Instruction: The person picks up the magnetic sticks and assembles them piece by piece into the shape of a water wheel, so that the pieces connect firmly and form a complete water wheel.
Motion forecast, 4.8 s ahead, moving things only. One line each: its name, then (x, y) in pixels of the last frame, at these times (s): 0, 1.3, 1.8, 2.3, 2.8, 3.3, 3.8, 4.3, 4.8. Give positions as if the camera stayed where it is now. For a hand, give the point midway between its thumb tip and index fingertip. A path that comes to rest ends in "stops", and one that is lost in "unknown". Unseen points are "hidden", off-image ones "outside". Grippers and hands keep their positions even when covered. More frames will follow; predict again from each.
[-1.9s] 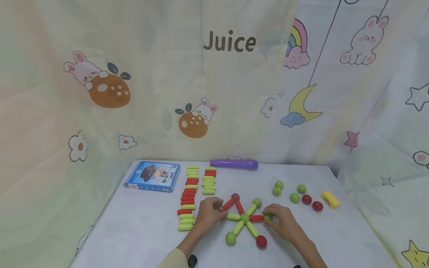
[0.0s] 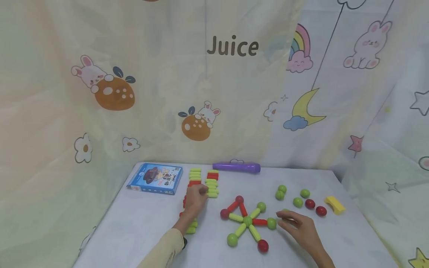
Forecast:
red and green magnetic wheel assembly: (247, 221) (248, 221) (247, 215) (246, 215) (246, 216) (246, 214) stops
lime green magnetic stick: (211, 195) (225, 224) (227, 223) (226, 222) (230, 222) (229, 221) (230, 220) (233, 227) (233, 232)
left hand: (209, 192) (223, 220) (226, 221) (225, 220) (229, 219) (231, 219) (229, 213) (227, 224) (236, 231)
right hand: (280, 221) (259, 247) (266, 232) (239, 243) (244, 246) (242, 244) stops

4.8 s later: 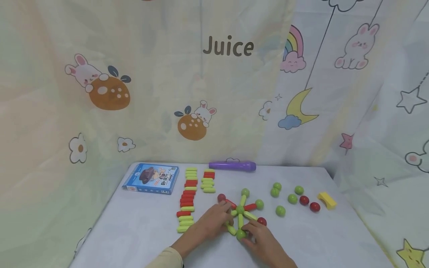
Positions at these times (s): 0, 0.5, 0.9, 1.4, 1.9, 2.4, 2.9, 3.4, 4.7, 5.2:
lime green magnetic stick: (209, 191) (209, 191) (209, 191) (209, 191) (209, 191) (209, 191) (209, 191) (209, 191) (257, 222) (254, 231)
left hand: (233, 228) (230, 227) (232, 228) (232, 228) (227, 222) (223, 222) stops
right hand: (241, 239) (243, 239) (245, 238) (245, 238) (246, 238) (225, 201) (213, 193) (215, 193) (262, 224) (260, 232)

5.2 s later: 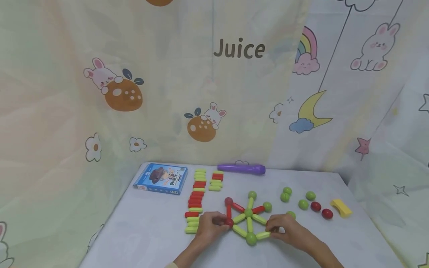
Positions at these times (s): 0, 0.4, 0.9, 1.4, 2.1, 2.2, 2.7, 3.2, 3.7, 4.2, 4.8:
lime green magnetic stick: (240, 232) (239, 231) (239, 231) (239, 231) (230, 224) (230, 224) (227, 215) (227, 215) (227, 211) (230, 205) (242, 202)
lime green magnetic stick: (263, 235) (262, 233) (262, 233) (261, 234) (249, 236) (249, 236) (243, 232) (242, 232) (239, 229) (234, 225) (234, 218)
left hand: (231, 224) (230, 223) (230, 222) (230, 221) (234, 228) (235, 232) (233, 229) (232, 228) (232, 224) (229, 216) (239, 223)
right hand: (269, 237) (267, 233) (269, 232) (268, 233) (272, 222) (271, 222) (270, 225) (266, 205) (262, 197) (254, 198) (270, 214)

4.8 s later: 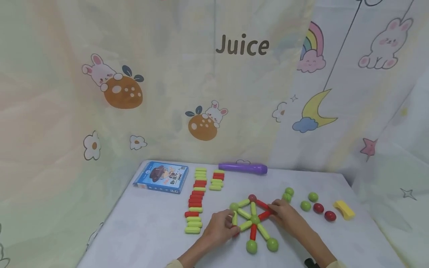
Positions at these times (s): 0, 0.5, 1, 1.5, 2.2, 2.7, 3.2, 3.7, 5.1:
lime green magnetic stick: (235, 219) (234, 209) (232, 208) (233, 207) (233, 208) (232, 208) (233, 208) (233, 208) (233, 204)
lime green magnetic stick: (215, 188) (215, 188) (215, 188) (215, 188) (215, 188) (215, 188) (217, 191) (235, 224) (236, 228)
left hand: (240, 224) (237, 221) (235, 221) (243, 228) (238, 217) (212, 187) (216, 191) (234, 221) (238, 225)
right hand: (271, 215) (271, 216) (268, 216) (263, 224) (268, 221) (272, 216) stops

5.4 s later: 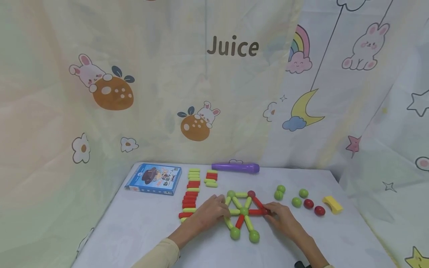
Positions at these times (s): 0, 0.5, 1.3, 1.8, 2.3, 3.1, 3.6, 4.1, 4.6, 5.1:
lime green magnetic stick: (241, 194) (247, 197) (251, 197) stops
lime green magnetic stick: (227, 202) (230, 198) (233, 195) stops
lime green magnetic stick: (229, 224) (223, 214) (223, 208) (223, 209) (224, 207) (225, 206) (226, 205) (225, 207) (226, 206) hidden
lime green magnetic stick: (211, 185) (211, 185) (211, 185) (212, 184) (225, 209) (234, 229) stops
left hand: (233, 219) (231, 230) (208, 184) (209, 186) (222, 210) (235, 228) (236, 228) (232, 220) (234, 225) (237, 228)
right hand: (266, 214) (264, 226) (263, 228) (263, 227) (264, 226) stops

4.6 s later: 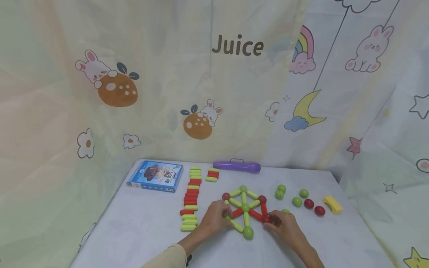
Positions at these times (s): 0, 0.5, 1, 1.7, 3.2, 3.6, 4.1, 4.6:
red and green magnetic wheel assembly: (245, 208) (245, 208) (245, 207) (244, 208) (235, 206) stops
lime green magnetic stick: (227, 204) hidden hidden (225, 205) (218, 197) stops
lime green magnetic stick: (237, 226) (236, 226) (238, 225) (234, 224) (217, 211) (217, 211) (219, 214) (221, 218)
lime green magnetic stick: (211, 179) (211, 179) (211, 179) (214, 180) (240, 224) stops
left hand: (235, 223) (238, 226) (239, 226) (211, 181) (239, 226) (239, 227) (232, 215) (230, 214)
right hand: (267, 223) (267, 223) (267, 223) (264, 224) (250, 231) (250, 230) (257, 221) (256, 221)

